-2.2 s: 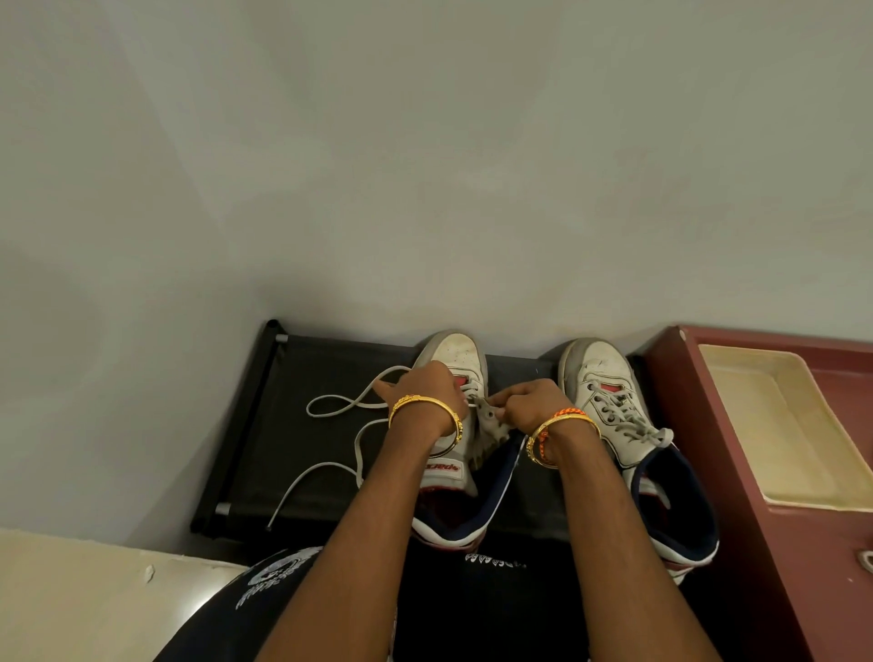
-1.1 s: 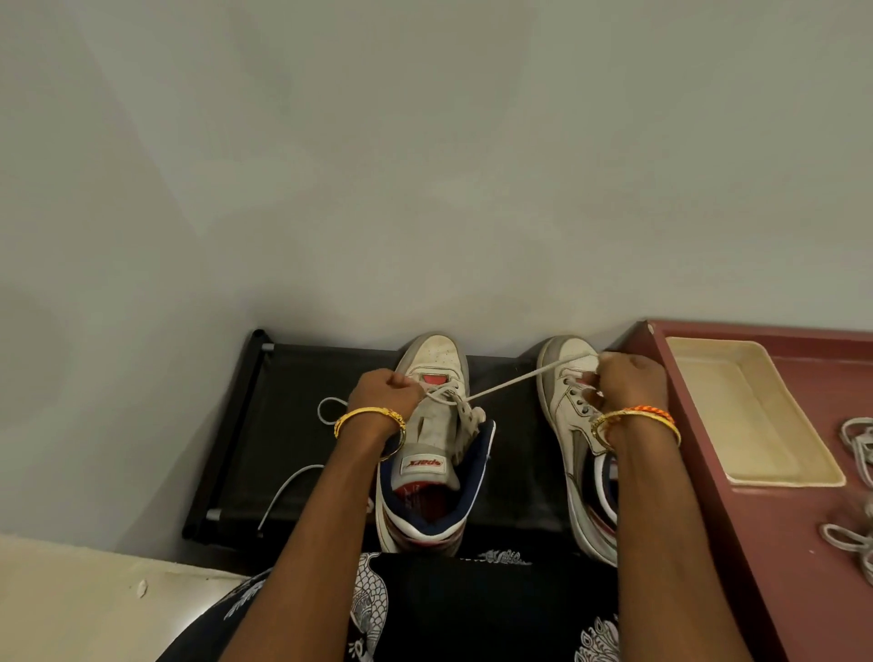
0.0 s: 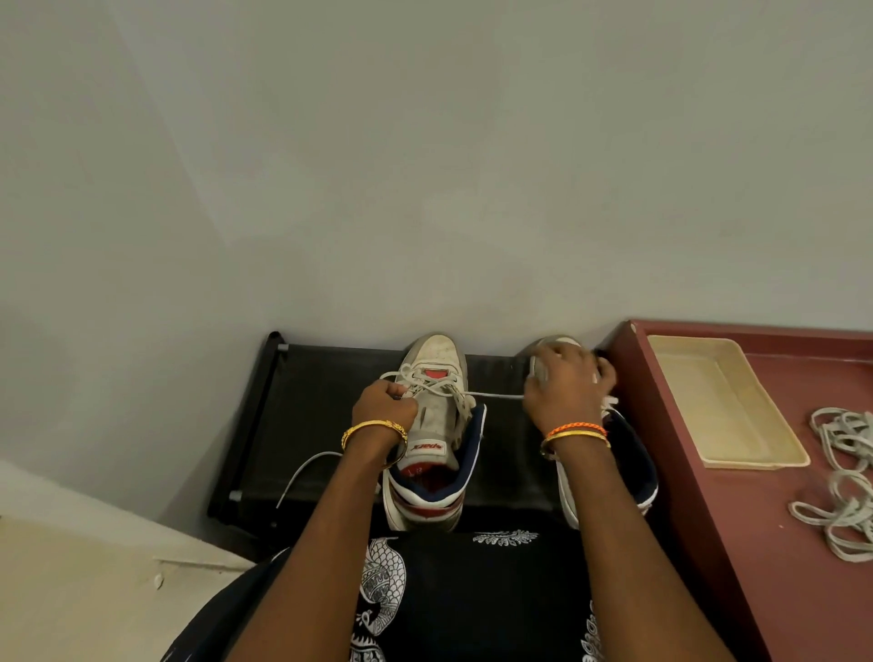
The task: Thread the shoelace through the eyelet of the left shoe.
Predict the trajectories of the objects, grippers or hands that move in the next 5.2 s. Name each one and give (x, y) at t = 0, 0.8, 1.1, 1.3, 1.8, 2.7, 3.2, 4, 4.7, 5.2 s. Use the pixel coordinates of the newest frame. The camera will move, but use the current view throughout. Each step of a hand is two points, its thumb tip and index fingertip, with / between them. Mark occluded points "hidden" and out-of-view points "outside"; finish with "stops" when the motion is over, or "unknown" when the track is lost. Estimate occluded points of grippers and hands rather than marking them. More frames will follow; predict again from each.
white shoelace: (457, 392) (449, 390) (437, 389) (435, 389) (435, 388) (437, 379) (437, 385) (419, 385) (412, 389) (383, 391)
left hand: (406, 402)/(406, 392) (405, 377)/(407, 384) (390, 401)/(394, 401) (385, 396)/(383, 402) (377, 389)/(365, 391) (364, 364)/(377, 365) (409, 361)/(409, 360) (397, 395)/(401, 392) (399, 381)/(396, 403) (270, 376)/(275, 365)
right hand: (524, 380)/(519, 357) (523, 385)/(521, 365) (477, 387)/(463, 386) (499, 391)/(496, 392) (513, 391)/(512, 389) (556, 356)/(567, 346) (481, 358)/(481, 334) (432, 382)/(428, 380) (422, 389)/(420, 379) (448, 408)/(465, 388)

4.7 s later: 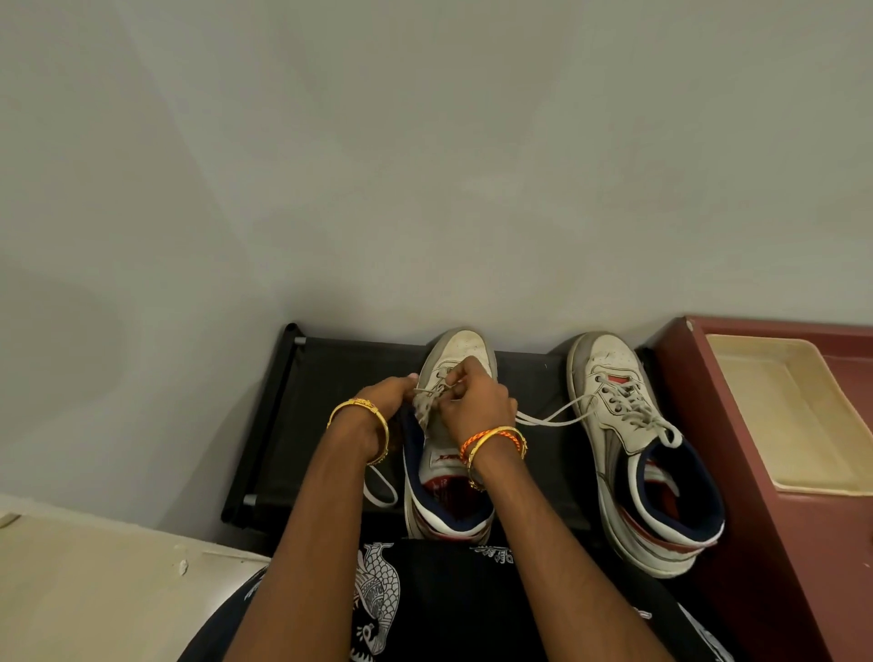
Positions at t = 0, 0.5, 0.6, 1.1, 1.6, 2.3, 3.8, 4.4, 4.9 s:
white shoelace: (436, 392) (405, 393) (394, 396) (449, 390) (389, 397) (432, 394) (421, 391) (418, 383) (433, 388)
left hand: (422, 382)/(419, 404) (283, 376)/(288, 363) (246, 391)/(252, 377) (411, 401)/(425, 397) (284, 395)/(287, 396) (389, 398)/(394, 392) (413, 340)/(441, 324) (326, 357)/(317, 338) (393, 347)/(372, 329)
right hand: (447, 393)/(445, 381) (477, 415)/(496, 392) (479, 416)/(497, 399) (478, 422)/(489, 407) (486, 420)/(494, 410) (491, 417)/(497, 409) (438, 370)/(436, 360) (527, 365)/(522, 365) (516, 377)/(509, 368)

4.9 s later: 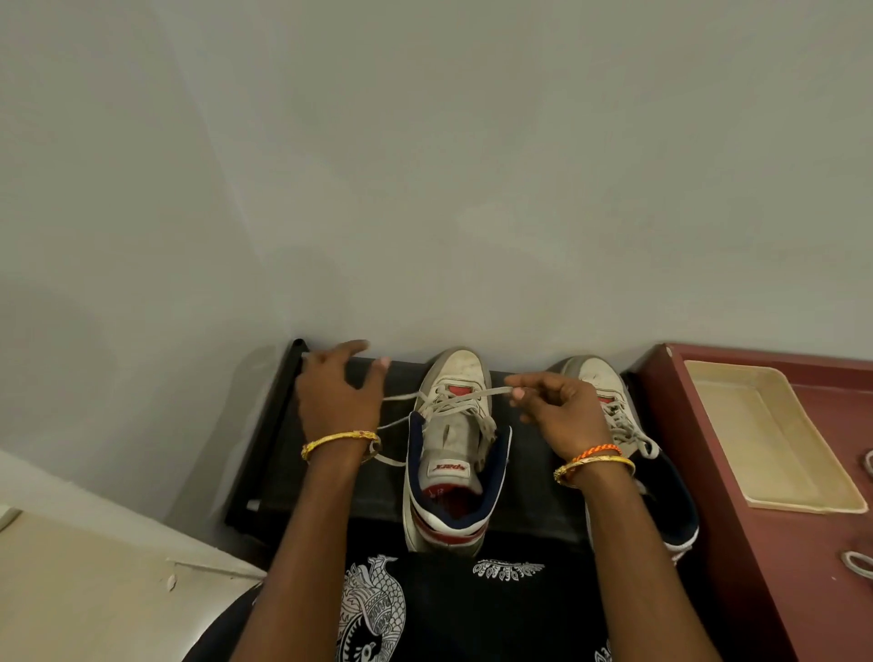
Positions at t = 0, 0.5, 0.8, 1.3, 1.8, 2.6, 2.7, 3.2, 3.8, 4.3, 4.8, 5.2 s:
white sneaker with navy collar: (452, 453) (459, 450) (461, 450) (462, 449) (470, 448) (462, 447) (462, 446) (460, 449) (462, 446) (456, 448) (455, 450) (447, 448)
white shoelace: (434, 400) (369, 427) (367, 428) (367, 427) (368, 426) (456, 408) (456, 407) (470, 410) (460, 409) (465, 410) (464, 408) (437, 407)
left hand: (399, 360)/(381, 344) (463, 394)/(461, 392) (467, 402)/(466, 398) (472, 408)/(465, 405) (480, 405)/(476, 403) (439, 431)/(418, 410) (438, 433)/(420, 413) (441, 436)/(416, 410) (439, 435)/(416, 411) (435, 423)/(425, 413) (429, 414)/(426, 420) (419, 412)/(417, 420)
right hand: (510, 391)/(504, 383) (483, 418)/(480, 412) (508, 425)/(490, 417) (506, 423)/(491, 417) (494, 421)/(490, 425) (512, 400)/(506, 399) (501, 421)/(493, 420) (614, 361)/(612, 360) (511, 415)/(500, 411) (551, 406)/(547, 388) (493, 382)/(484, 376) (450, 405)/(448, 400)

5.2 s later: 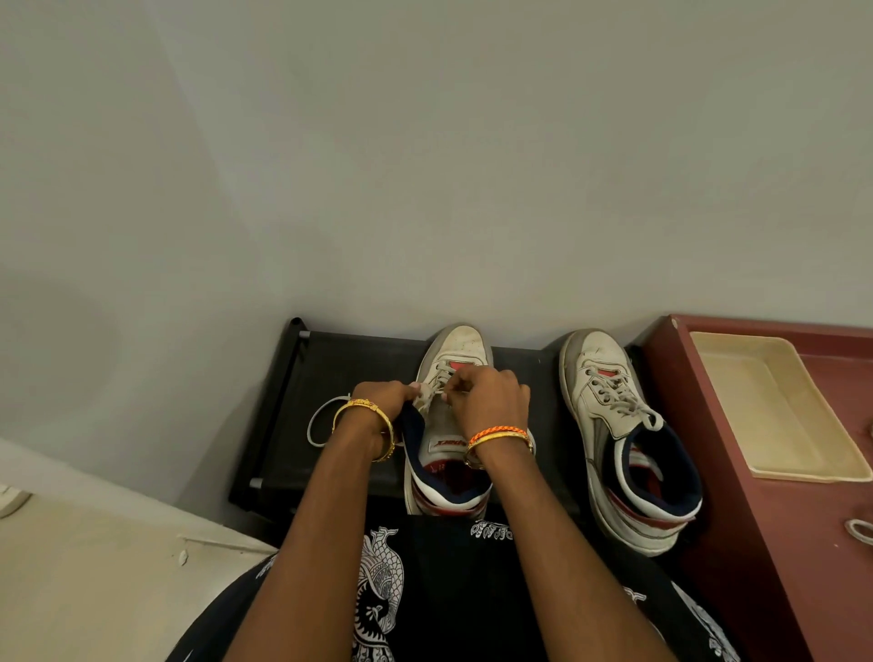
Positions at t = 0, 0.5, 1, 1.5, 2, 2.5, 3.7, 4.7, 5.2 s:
white shoelace: (436, 384) (432, 384) (438, 390) (402, 401) (442, 391) (396, 393) (422, 387) (427, 371) (471, 379)
left hand: (419, 388)/(416, 396) (416, 379)/(419, 395) (388, 380)/(398, 383) (318, 379)/(320, 377) (384, 381)/(391, 385) (321, 367)/(335, 362) (403, 365)/(415, 385) (349, 347)/(327, 360) (472, 371)/(472, 366)
right hand: (450, 382)/(447, 376) (442, 383)/(436, 379) (462, 402)/(476, 366) (481, 409)/(494, 382) (482, 408)/(494, 385) (474, 413)/(498, 385) (478, 398)/(495, 386) (545, 360)/(535, 348) (479, 374)/(479, 375)

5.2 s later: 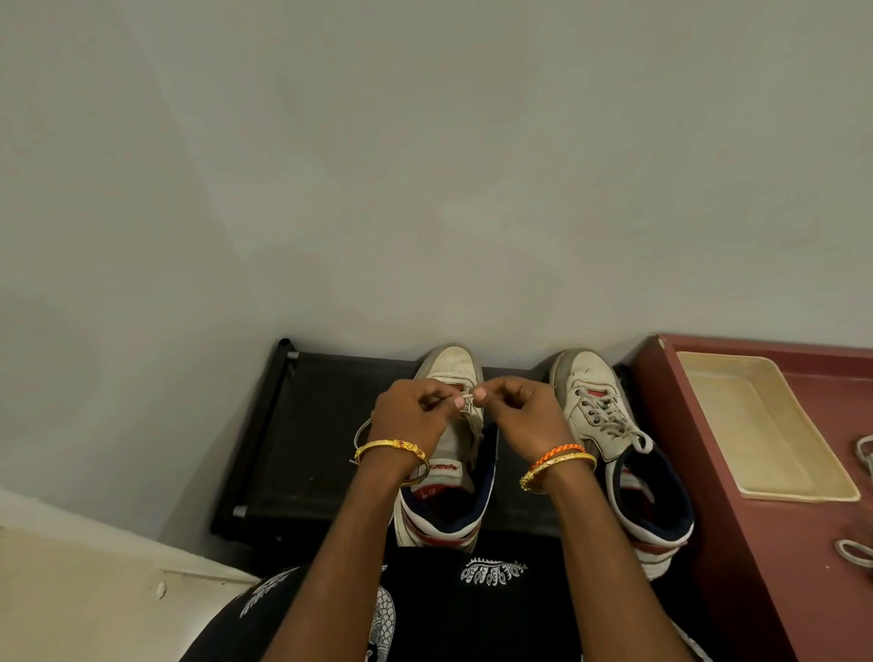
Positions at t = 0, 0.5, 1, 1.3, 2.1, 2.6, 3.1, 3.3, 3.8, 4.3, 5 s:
white shoelace: (461, 401) (381, 441) (378, 442) (381, 441) (462, 413) (452, 412) (466, 410) (462, 408) (438, 409) stops
left hand: (462, 394)/(462, 389) (461, 418)/(445, 399) (469, 418)/(460, 406) (475, 417)/(470, 403) (418, 445)/(402, 428) (413, 441)/(402, 425) (427, 411)/(416, 432) (418, 389)/(420, 423) (411, 420)/(416, 421) (410, 419)/(414, 417) (396, 414)/(407, 418)
right hand: (469, 396)/(470, 397) (498, 424)/(484, 425) (500, 429)/(498, 441) (491, 427)/(482, 427) (514, 384)/(511, 388) (509, 417)/(500, 423) (546, 374)/(541, 371) (535, 387)/(530, 373) (445, 414)/(450, 404) (435, 414)/(441, 405) (439, 429)/(452, 391)

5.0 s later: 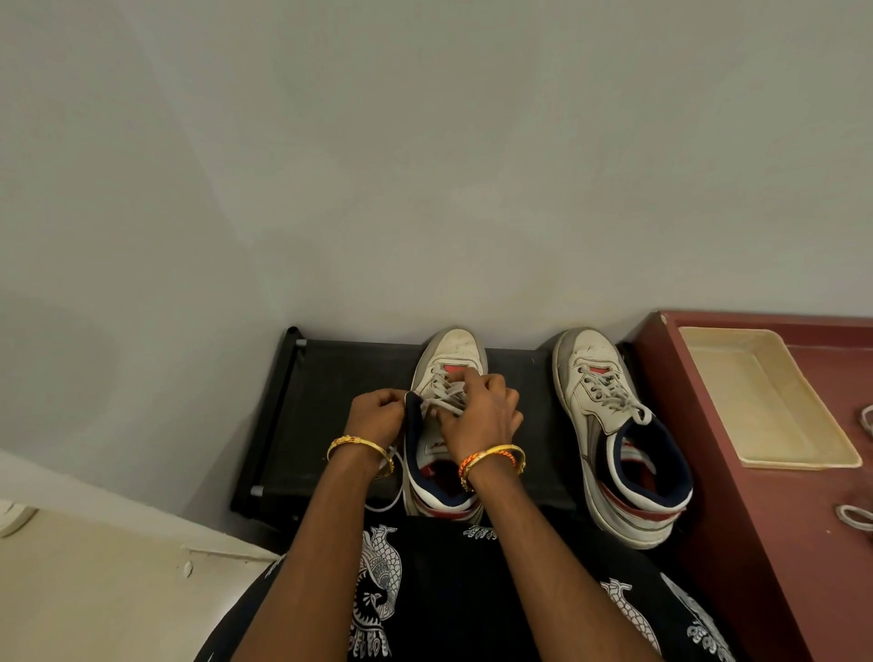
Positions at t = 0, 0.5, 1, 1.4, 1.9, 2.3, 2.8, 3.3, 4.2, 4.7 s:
white shoelace: (439, 393) (404, 407) (432, 397) (427, 398) (391, 399) (420, 405) (425, 391) (426, 375) (379, 426) (375, 426)
left hand: (403, 395)/(413, 398) (275, 386)/(275, 378) (384, 390)/(392, 404) (382, 388)/(388, 400) (303, 369)/(320, 360) (402, 430)/(404, 430) (428, 355)/(451, 356) (368, 337)/(381, 332) (466, 391)/(465, 382) (465, 397)/(463, 391)
right hand: (444, 408)/(456, 372) (475, 426)/(505, 397) (471, 435)/(494, 417) (479, 433)/(475, 401) (473, 428)/(498, 393) (475, 400)/(505, 382) (430, 395)/(422, 377) (504, 369)/(496, 365) (491, 402)/(483, 404) (494, 407)/(485, 408)

